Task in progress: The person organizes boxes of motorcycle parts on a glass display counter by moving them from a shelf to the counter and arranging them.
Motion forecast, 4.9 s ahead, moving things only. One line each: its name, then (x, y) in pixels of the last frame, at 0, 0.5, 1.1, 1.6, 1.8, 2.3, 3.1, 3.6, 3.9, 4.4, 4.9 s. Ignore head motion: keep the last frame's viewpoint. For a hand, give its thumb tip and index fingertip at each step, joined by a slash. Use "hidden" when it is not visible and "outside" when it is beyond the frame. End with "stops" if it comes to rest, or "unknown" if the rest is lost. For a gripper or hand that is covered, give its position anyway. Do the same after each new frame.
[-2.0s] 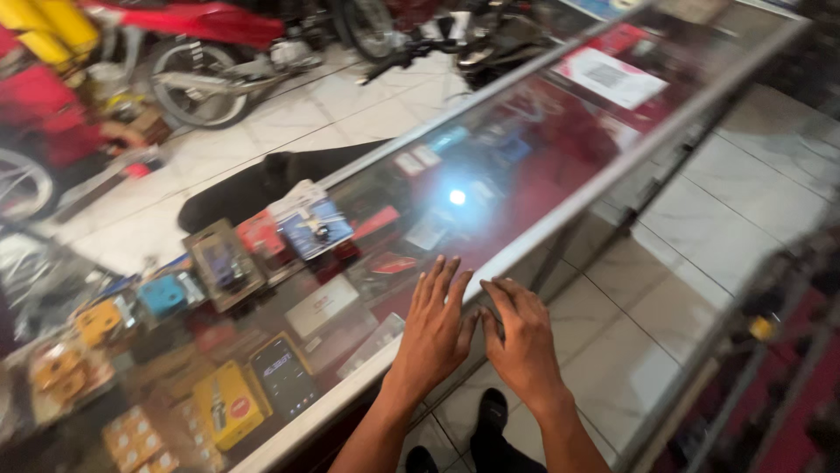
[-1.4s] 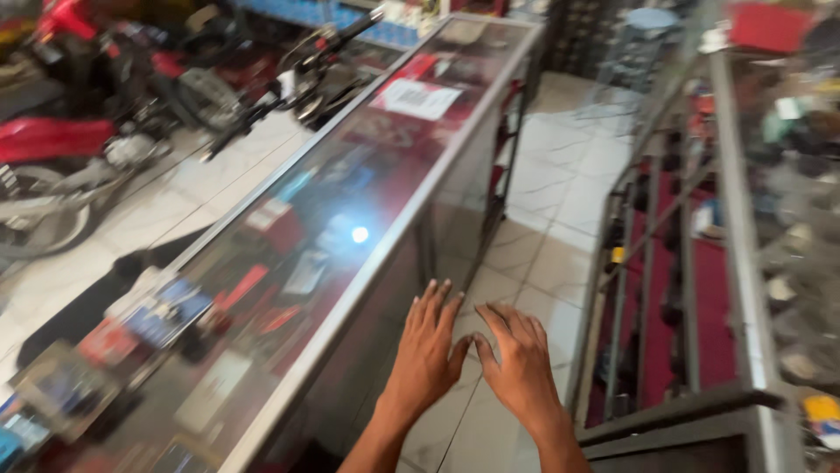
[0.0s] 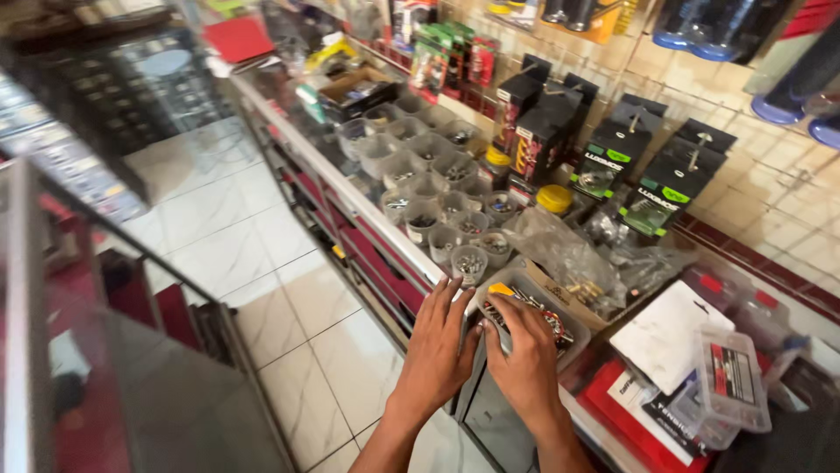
black and green Luximos box: (660, 194) (660, 194) (660, 194) (660, 194) (660, 194) (695, 184) (674, 205) (660, 217) (583, 242) (507, 265) (456, 284)
left hand: (478, 329)/(469, 290) (491, 308)/(494, 264) (599, 293)/(608, 246) (694, 228)/(676, 178) (710, 211)/(674, 155) (702, 209)/(680, 155) (673, 189)/(667, 154) (650, 215)/(647, 173) (578, 249)/(580, 223) (511, 286)/(505, 246) (460, 300)/(451, 268)
right hand: (489, 323)/(492, 292) (508, 306)/(519, 278) (620, 291)/(640, 269) (684, 248)/(719, 216) (687, 238)/(747, 199) (682, 197)/(715, 177) (649, 226)/(725, 190) (635, 236)/(715, 204) (576, 267)/(620, 236) (514, 287)/(537, 253) (465, 298)/(482, 262)

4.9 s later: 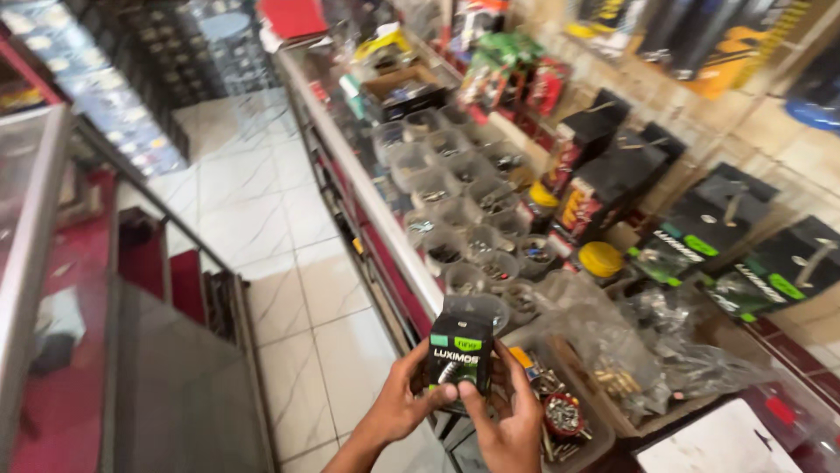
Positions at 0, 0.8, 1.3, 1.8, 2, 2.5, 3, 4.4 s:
black and green Luximos box: (459, 355) (212, 448) outside outside outside outside outside outside
left hand: (458, 391)/(457, 342) (262, 444)/(268, 399) outside outside outside outside outside outside
right hand: (466, 385)/(494, 341) (281, 445)/(301, 390) outside outside outside outside outside outside

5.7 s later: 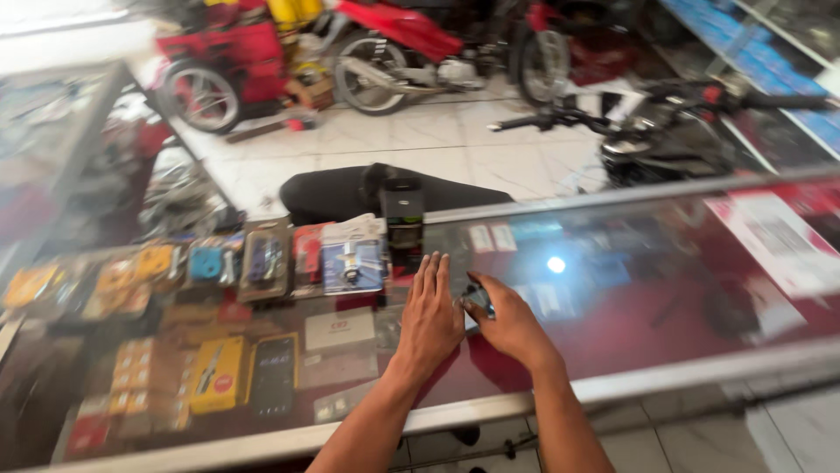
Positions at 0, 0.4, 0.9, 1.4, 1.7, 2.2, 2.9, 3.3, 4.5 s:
left hand: (457, 301)/(442, 255) (551, 344)/(551, 288) outside outside outside unknown
right hand: (466, 304)/(471, 274) (561, 368)/(578, 340) outside outside outside unknown

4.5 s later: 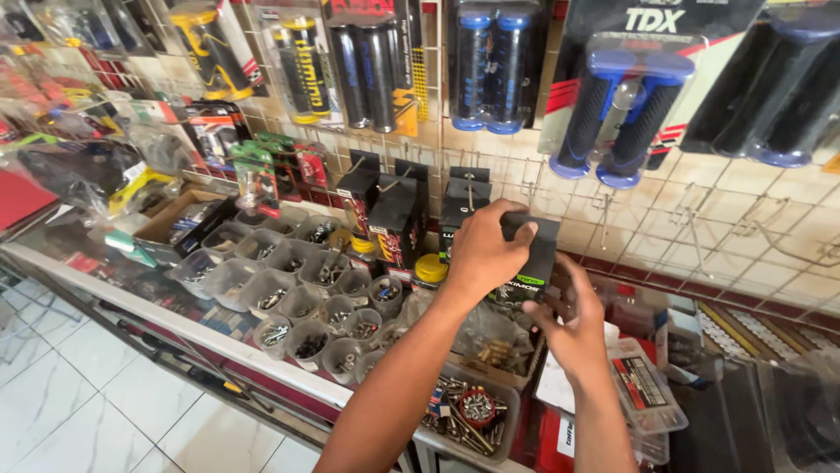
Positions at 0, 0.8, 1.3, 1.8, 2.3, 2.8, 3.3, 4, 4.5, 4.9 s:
black and green Luximos box: (528, 260) (478, 311) (377, 401) outside outside outside outside outside hidden hidden
left hand: (532, 226)/(523, 209) (481, 363)/(451, 302) (402, 459)/(357, 411) outside outside outside outside unknown
right hand: (525, 306)/(550, 253) (488, 354)/(505, 304) (406, 428)/(404, 375) outside outside outside outside unknown

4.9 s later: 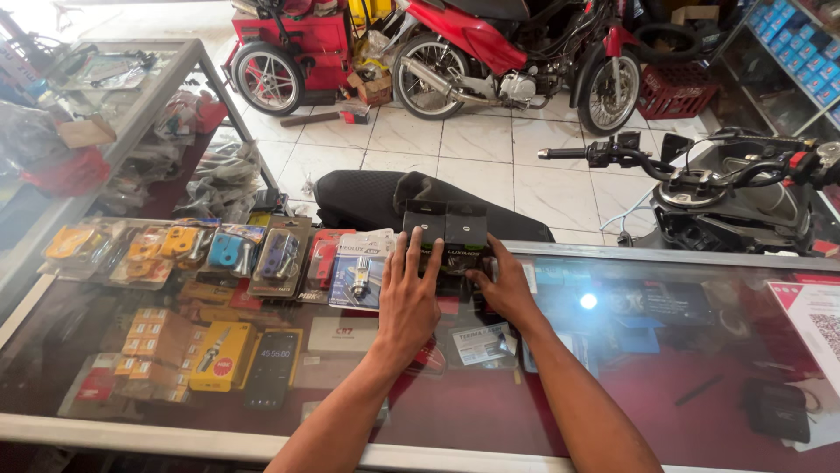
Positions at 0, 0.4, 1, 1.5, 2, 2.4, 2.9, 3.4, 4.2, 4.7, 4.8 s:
black and green Luximos box: (465, 242) (465, 247) (446, 268) (432, 266) (429, 264) (431, 264) (431, 263) (433, 270) (371, 236) stops
left hand: (423, 292)/(438, 239) (427, 293)/(435, 239) (435, 263)/(423, 228) (446, 271)/(403, 223) (440, 263)/(399, 225) (438, 260)/(404, 223) (441, 259)/(406, 220) (446, 269)/(418, 229) (499, 352)/(511, 301) (514, 390)/(539, 344) (528, 418)/(555, 371)
right hand: (467, 274)/(482, 233) (468, 278)/(480, 238) (459, 311)/(462, 260) (451, 307)/(465, 255) (446, 305)/(453, 265) (440, 307)/(449, 268) (439, 301)/(457, 273) (451, 309)/(464, 262) (504, 377)/(529, 340) (521, 449)/(571, 429) (530, 465)/(583, 445)

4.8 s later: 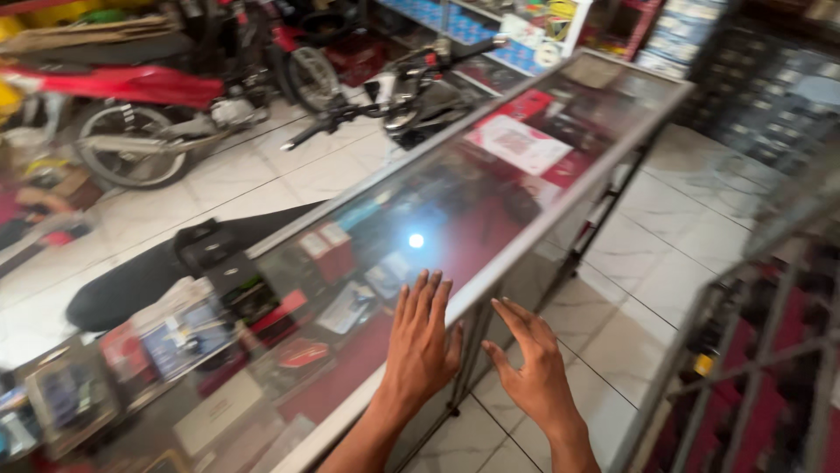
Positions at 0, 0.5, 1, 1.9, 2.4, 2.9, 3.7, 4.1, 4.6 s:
left hand: (458, 322)/(445, 277) (623, 379)/(625, 331) outside/(839, 458) outside outside outside unknown
right hand: (484, 345)/(495, 301) (637, 394)/(661, 357) outside outside outside outside unknown

